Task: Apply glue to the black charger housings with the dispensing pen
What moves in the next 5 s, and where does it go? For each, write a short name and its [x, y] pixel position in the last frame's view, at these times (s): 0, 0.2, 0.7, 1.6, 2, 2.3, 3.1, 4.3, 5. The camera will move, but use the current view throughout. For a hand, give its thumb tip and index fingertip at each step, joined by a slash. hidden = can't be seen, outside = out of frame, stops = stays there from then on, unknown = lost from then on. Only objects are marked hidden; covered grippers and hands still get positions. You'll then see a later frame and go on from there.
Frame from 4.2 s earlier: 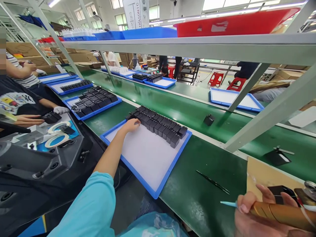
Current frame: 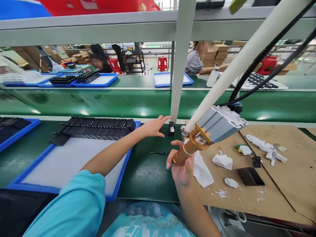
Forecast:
gold glue dispensing pen: [190, 147] [194, 146] [191, 148] [182, 149] [178, 151] [174, 150] [175, 150] [193, 149] [193, 148]
black charger housing: hidden hidden [125, 189] [131, 185] [128, 185] [131, 181] [133, 178] [150, 173] [121, 177]
right hand: [188, 158]/[181, 147] [189, 159]/[181, 147] [185, 160]/[179, 144] [171, 164]/[166, 148] [173, 165]/[167, 142] [168, 164]/[163, 142] [173, 163]/[164, 143] [190, 158]/[183, 144] [193, 158]/[185, 143]

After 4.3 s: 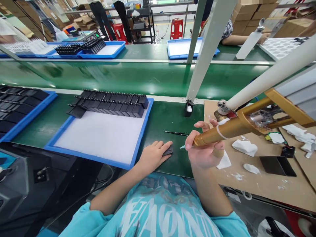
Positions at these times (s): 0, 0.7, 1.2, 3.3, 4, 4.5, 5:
gold glue dispensing pen: [227, 130] [226, 129] [231, 129] hidden hidden [206, 132] [201, 128]
black charger housing: [168, 151] [151, 148] [127, 133] [78, 115] stops
black charger housing: [189, 109] [189, 109] [189, 109] [160, 156] [163, 157] [159, 148] [154, 150]
left hand: [170, 155]/[171, 143] [148, 138]/[161, 136] [131, 132]/[127, 122] [168, 162]/[171, 142] [173, 166]/[168, 148] [167, 153]/[162, 142] [162, 153]/[158, 143]
right hand: [221, 140]/[211, 124] [223, 141]/[214, 123] [227, 141]/[214, 120] unknown

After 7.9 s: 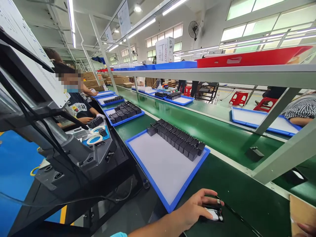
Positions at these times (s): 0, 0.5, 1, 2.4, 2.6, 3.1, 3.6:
black charger housing: [212, 212] [212, 221] [210, 218] [210, 223] [210, 216] [213, 222] [213, 224]
left hand: [216, 224]/[216, 196] [218, 236]/[218, 204] outside/[219, 210] [214, 234]/[216, 208] [218, 223]/[218, 206] [218, 226]/[223, 221] [216, 232]/[216, 217]

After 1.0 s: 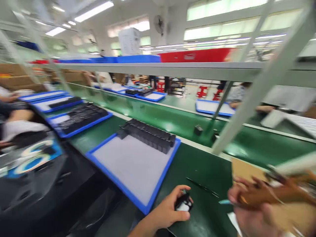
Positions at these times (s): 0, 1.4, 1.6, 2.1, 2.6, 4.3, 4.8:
gold glue dispensing pen: [274, 194] [285, 194] [285, 195] [286, 196] [286, 196] hidden hidden
black charger housing: [215, 135] [215, 135] [215, 135] [215, 135] [215, 135] [215, 135] [164, 115]
left hand: [192, 223]/[191, 192] [187, 215]/[188, 192] [190, 205]/[190, 189] [190, 207]/[193, 200] [189, 213]/[189, 199] unknown

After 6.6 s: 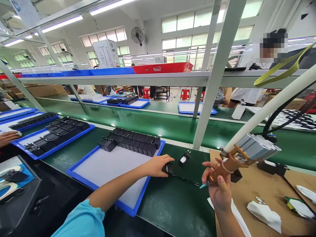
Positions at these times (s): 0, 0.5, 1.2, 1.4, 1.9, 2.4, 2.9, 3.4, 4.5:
gold glue dispensing pen: [227, 167] [226, 168] [226, 169] [226, 167] [225, 169] [211, 168] [210, 169] [205, 167] [217, 166]
black charger housing: [169, 167] [164, 196] [166, 193] [166, 197] [168, 194] [168, 194] [168, 194] [169, 191] [172, 189]
left hand: [167, 179]/[175, 162] [170, 208]/[170, 180] [174, 194]/[177, 181] [174, 204]/[175, 182] [167, 192]/[170, 187] [172, 202]/[170, 188] [173, 203]/[172, 189] [174, 199]/[173, 186] [169, 183]/[175, 179]
right hand: [220, 173]/[217, 159] [220, 174]/[216, 159] [220, 174]/[217, 159] [220, 174]/[217, 159] [218, 179]/[211, 161] [202, 178]/[196, 161] [203, 178]/[195, 166] [200, 177]/[191, 161] [216, 174]/[206, 162]

